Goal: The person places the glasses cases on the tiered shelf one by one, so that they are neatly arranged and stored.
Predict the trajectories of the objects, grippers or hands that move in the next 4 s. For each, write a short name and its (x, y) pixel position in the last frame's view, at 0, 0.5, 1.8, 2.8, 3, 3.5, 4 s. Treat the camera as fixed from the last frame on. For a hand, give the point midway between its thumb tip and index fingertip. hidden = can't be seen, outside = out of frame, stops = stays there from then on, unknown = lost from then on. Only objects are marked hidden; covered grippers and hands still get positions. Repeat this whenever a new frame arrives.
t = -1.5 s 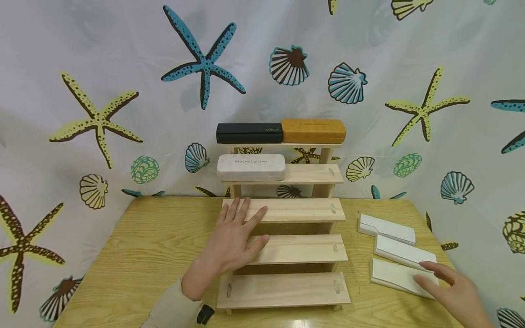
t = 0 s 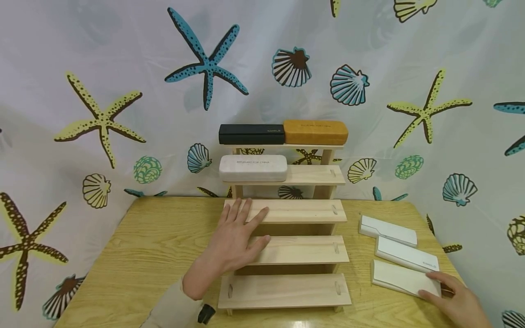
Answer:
cream glasses case with curved flap: (406, 280) (406, 280) (403, 277) (390, 220) (385, 206) (365, 183) (342, 174)
right hand: (391, 268) (390, 270) (389, 270) (379, 216) (374, 205) (355, 184) (336, 175)

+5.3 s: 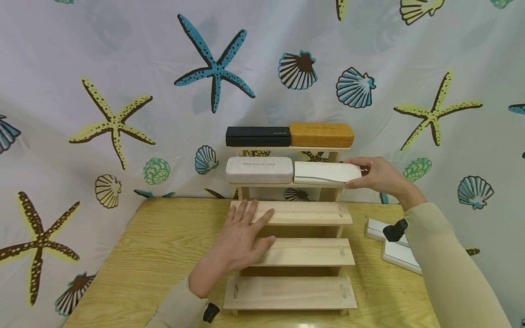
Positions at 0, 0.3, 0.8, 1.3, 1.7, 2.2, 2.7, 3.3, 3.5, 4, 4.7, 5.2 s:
white glasses case with printed logo: (404, 257) (404, 257) (404, 257) (404, 257) (404, 257) (404, 257) (404, 257) (404, 257) (412, 254) (413, 256) (409, 259) (409, 245)
right hand: (321, 173) (320, 172) (319, 170) (318, 171) (338, 174) (372, 208) (396, 242) (399, 250) (398, 252) (400, 254) (399, 258) (399, 246)

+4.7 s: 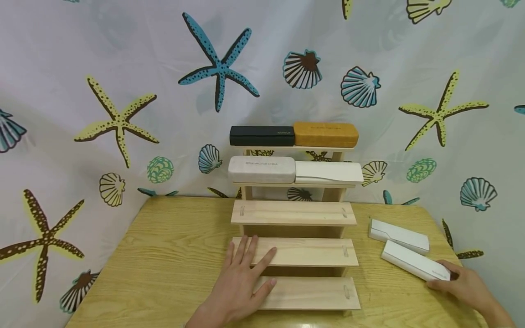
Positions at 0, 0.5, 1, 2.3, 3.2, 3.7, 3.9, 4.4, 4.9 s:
white glasses case with printed logo: (416, 262) (417, 248) (414, 236) (338, 212) (286, 208) (270, 207) stops
right hand: (401, 258) (402, 246) (399, 235) (333, 211) (286, 205) (273, 203) stops

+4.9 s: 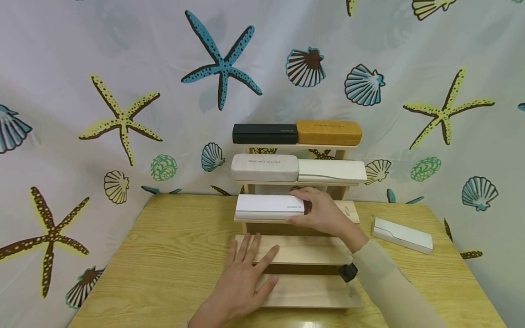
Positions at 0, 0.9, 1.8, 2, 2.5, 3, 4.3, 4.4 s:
right hand: (272, 202) (321, 201) (381, 220) (386, 221) (389, 224) (390, 228) (390, 235) (389, 237)

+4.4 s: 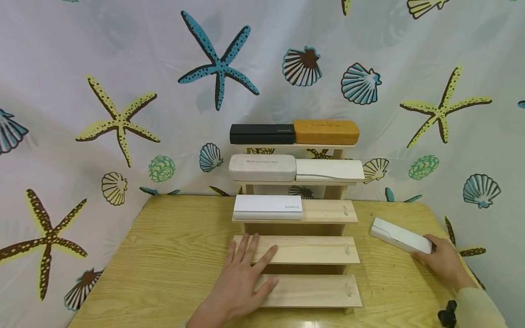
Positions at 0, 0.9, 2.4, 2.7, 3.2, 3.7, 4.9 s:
pale blue-white glasses case with curved flap: (401, 237) (405, 231) (386, 208) (374, 208) (356, 206) (345, 205) hidden
right hand: (387, 236) (393, 229) (376, 208) (367, 206) (351, 202) (340, 201) unknown

